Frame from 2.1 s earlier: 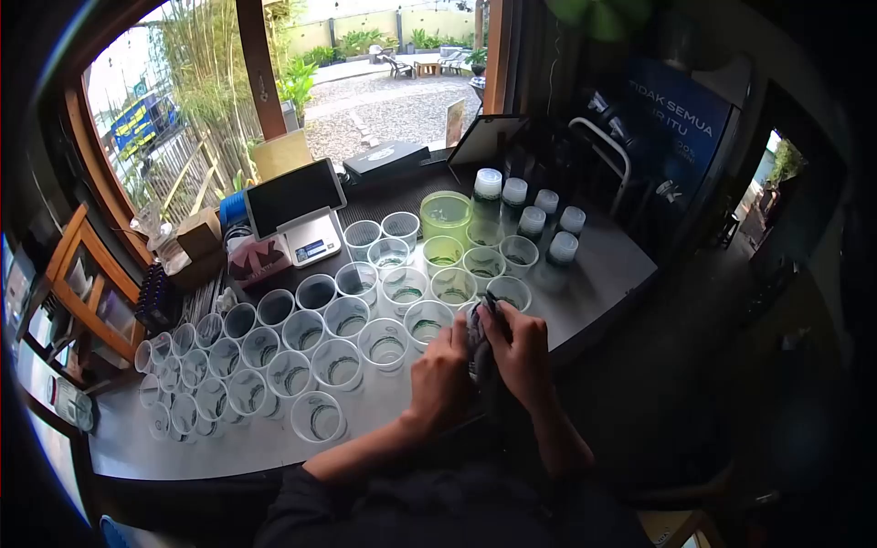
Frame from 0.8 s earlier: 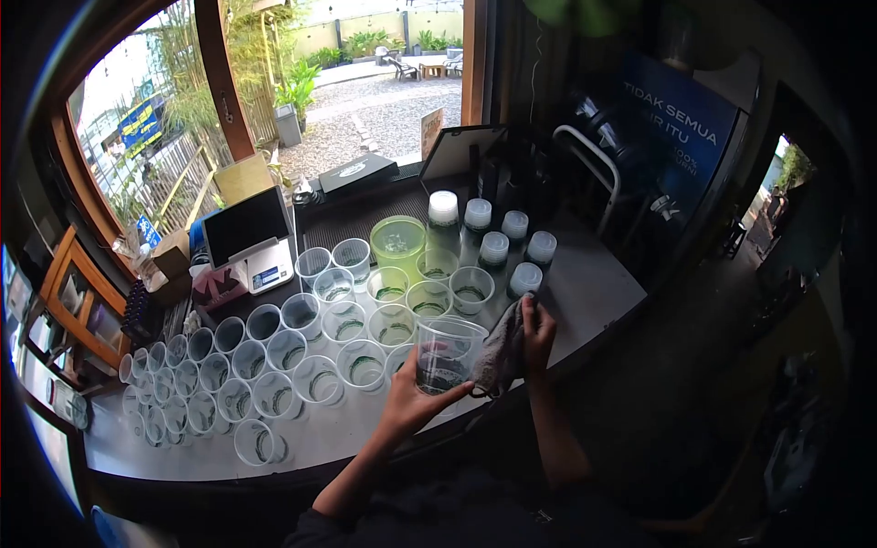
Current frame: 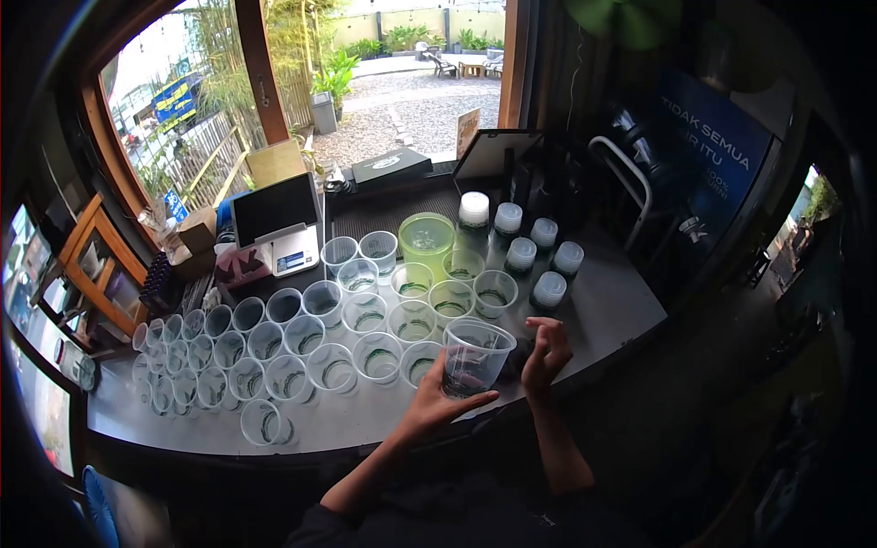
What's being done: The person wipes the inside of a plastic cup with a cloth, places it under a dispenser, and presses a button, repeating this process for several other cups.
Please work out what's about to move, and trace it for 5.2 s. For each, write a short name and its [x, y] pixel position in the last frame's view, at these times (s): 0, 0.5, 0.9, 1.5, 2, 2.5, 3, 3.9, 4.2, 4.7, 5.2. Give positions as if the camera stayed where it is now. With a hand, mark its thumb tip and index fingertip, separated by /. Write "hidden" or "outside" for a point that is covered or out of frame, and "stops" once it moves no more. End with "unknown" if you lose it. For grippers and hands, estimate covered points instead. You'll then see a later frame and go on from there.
clear plastic cup: [473, 358] [322, 372] [178, 369] [101, 382] [102, 368] [129, 365] [132, 358] stops
left hand: [496, 396]/[470, 352] [302, 397]/[298, 351] [173, 399]/[164, 354] [111, 394]/[96, 371] [105, 369]/[99, 366] [124, 365]/[126, 363] [109, 359]/[106, 353] [373, 432]/[390, 417] [532, 342]/[528, 320] [562, 302]/[557, 269] [558, 297]/[552, 268]
right hand: [536, 327]/[533, 323] [317, 405]/[317, 362] [173, 398]/[168, 371] [112, 396]/[93, 369] [111, 374]/[102, 363] [128, 373]/[130, 361] [125, 375]/[124, 357] [415, 480]/[424, 453] [506, 424]/[527, 395] [525, 331]/[563, 306] [530, 329]/[558, 308]

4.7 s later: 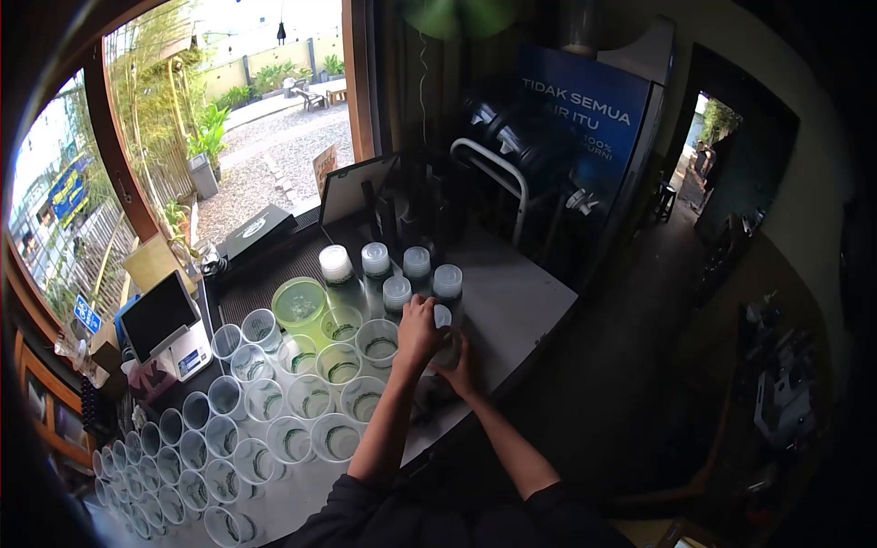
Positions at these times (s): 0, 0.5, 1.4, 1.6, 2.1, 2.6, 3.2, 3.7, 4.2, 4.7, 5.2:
dark grey cloth: [432, 390] [432, 390] [432, 390] [432, 390] [432, 390] [432, 390] [436, 393] [476, 380] [450, 459] [443, 507] [373, 501]
clear plastic cup: [438, 329] [435, 328] [411, 332] [407, 323] [392, 306] [351, 389] [360, 405] [363, 421] [413, 465] [387, 499] [271, 514]
left hand: [451, 332]/[436, 300] [444, 330]/[428, 302] [424, 332]/[385, 316] [419, 325]/[382, 304] [391, 338]/[353, 314] [381, 424]/[352, 362] [375, 413]/[365, 388] [369, 425]/[366, 394] [417, 466]/[410, 434] [393, 525]/[336, 462] [232, 515]/[220, 467]
right hand: [427, 366]/[458, 329] [429, 365]/[453, 334] [445, 356]/[467, 320] [432, 348]/[452, 310] [434, 342]/[467, 310] [365, 416]/[362, 359] [407, 412]/[422, 398] [506, 392]/[510, 373] [430, 488]/[445, 450] [411, 539]/[420, 487] [340, 511]/[361, 489]

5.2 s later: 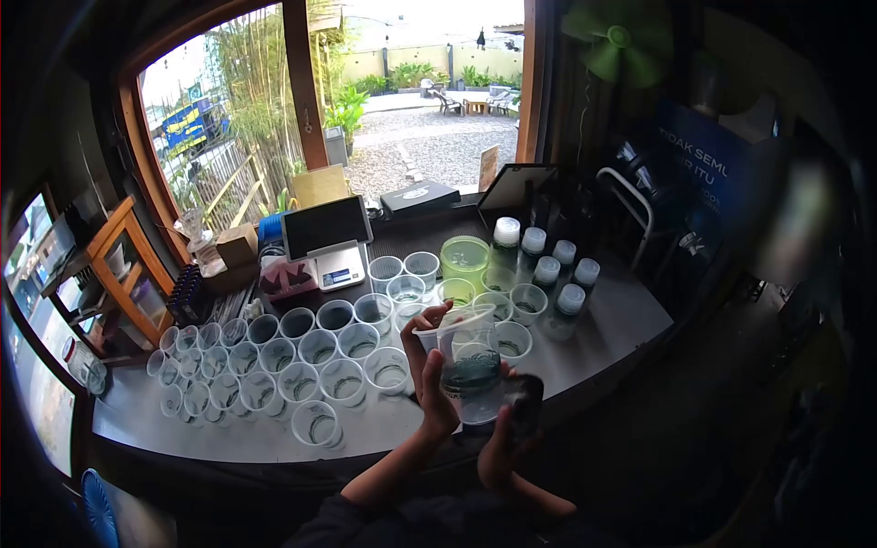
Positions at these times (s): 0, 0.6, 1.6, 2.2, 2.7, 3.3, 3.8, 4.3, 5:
dark grey cloth: [521, 400] [525, 338] [572, 299] [579, 341] [616, 351] [599, 342] [586, 332] [546, 331] [526, 339]
clear plastic cup: [469, 364] [446, 342] [526, 313] [550, 347] [562, 344] [548, 358] [561, 364] [547, 350] [548, 351]
left hand: [438, 355]/[433, 319] [413, 342]/[456, 345] [476, 324]/[517, 308] [515, 305]/[538, 309] [561, 380]/[558, 316] [529, 355]/[560, 337] [570, 394]/[570, 352] [565, 382]/[555, 335] [564, 386]/[550, 342]
right hand: [486, 406]/[513, 389] [480, 322]/[504, 311] [594, 287]/[573, 252] [535, 349]/[562, 305] [649, 339]/[622, 312] [585, 332]/[588, 330] [572, 342]/[588, 331] [548, 334]/[563, 327] [536, 341]/[550, 334]

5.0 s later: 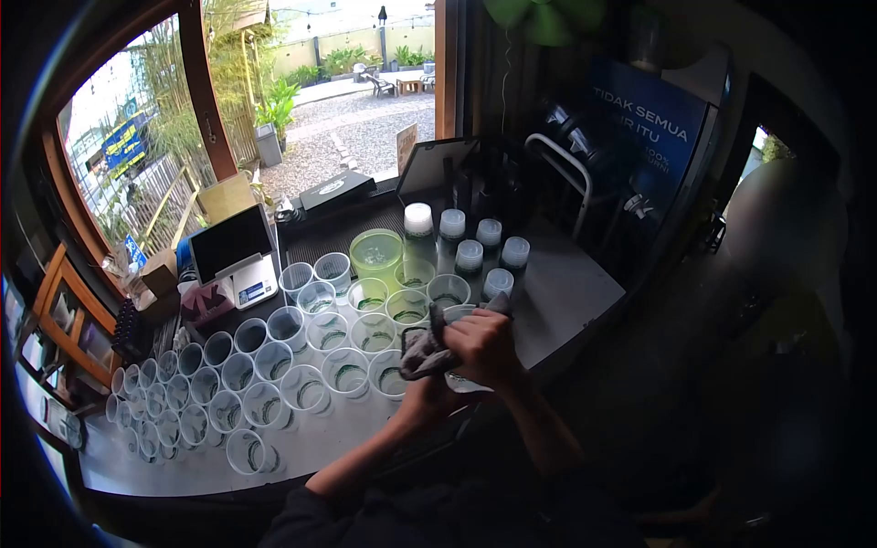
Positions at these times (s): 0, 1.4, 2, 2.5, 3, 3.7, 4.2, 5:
dark grey cloth: [433, 349] [528, 312] [482, 354] stops
clear plastic cup: [463, 359] [485, 325] [482, 283] [556, 211] [556, 130] [507, 131] [497, 152] hidden
left hand: [487, 396]/[465, 348] [500, 325]/[472, 305] [490, 276]/[468, 267] [486, 204]/[489, 200] [503, 130]/[499, 125] [495, 161]/[496, 158] [497, 160]/[497, 159] [488, 200]/[483, 191]
right hand: [442, 353]/[455, 344] [524, 317]/[520, 308] [532, 294]/[526, 279] [569, 234]/[586, 225] [564, 135]/[581, 128] [504, 132]/[506, 114] [495, 137]/[500, 146] [524, 148]/[513, 153]

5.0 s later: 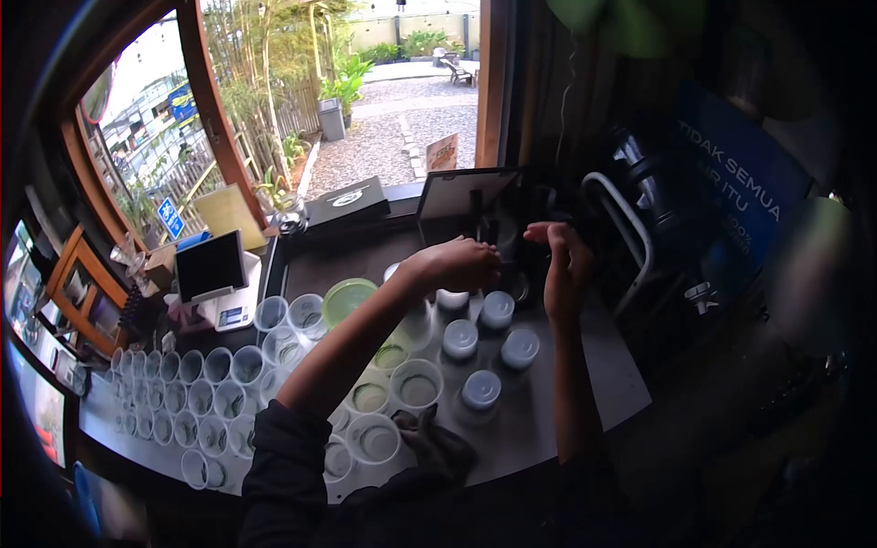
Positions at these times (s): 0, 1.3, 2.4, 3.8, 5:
clear plastic cup: [415, 385] [453, 328] [555, 160] hidden hidden
clear plastic cup: [367, 395] [367, 395] [367, 395] [367, 395] [389, 338]
left hand: [491, 284]/[493, 263] [411, 331]/[424, 292] [539, 207]/[540, 194] [411, 340]/[397, 306] [361, 365]/[360, 301]
right hand: [552, 229]/[534, 230] [447, 379]/[503, 330] [543, 165]/[573, 145] [459, 295]/[445, 290] [424, 364]/[430, 358]

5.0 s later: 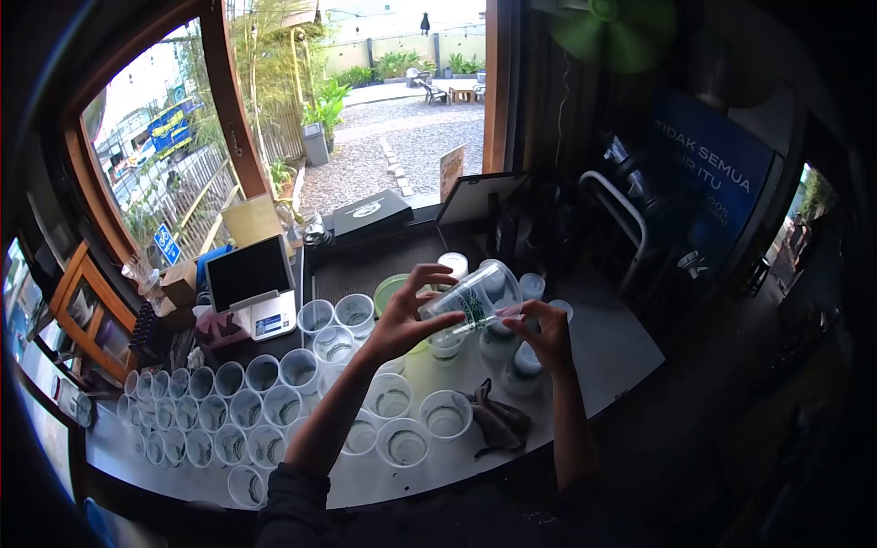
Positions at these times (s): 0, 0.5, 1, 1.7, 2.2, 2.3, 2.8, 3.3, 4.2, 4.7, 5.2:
clear plastic cup: [474, 301] [584, 226] [563, 160] [551, 192] hidden hidden hidden hidden hidden hidden hidden
clear plastic cup: [444, 342] [444, 342] [444, 342] [444, 342] [444, 342] [444, 342] [443, 337] [475, 303] [570, 154] [551, 184] hidden
left hand: [463, 321]/[450, 271] [562, 194]/[565, 208] [552, 202]/[549, 195] [559, 214]/[549, 190] [465, 320]/[450, 291] [438, 345]/[418, 313] [419, 399]/[401, 348] [461, 327]/[443, 293] [555, 194]/[548, 179] [557, 207]/[551, 183] [539, 218]/[541, 191]
right hand: [503, 322]/[504, 317] [570, 245]/[609, 204] [559, 158]/[575, 141] [549, 175]/[550, 185] [480, 266]/[474, 264] [448, 326]/[444, 313] [440, 354]/[444, 344] [504, 307]/[514, 292] [565, 150]/[583, 135] [550, 169]/[552, 171] [549, 181]/[549, 178]

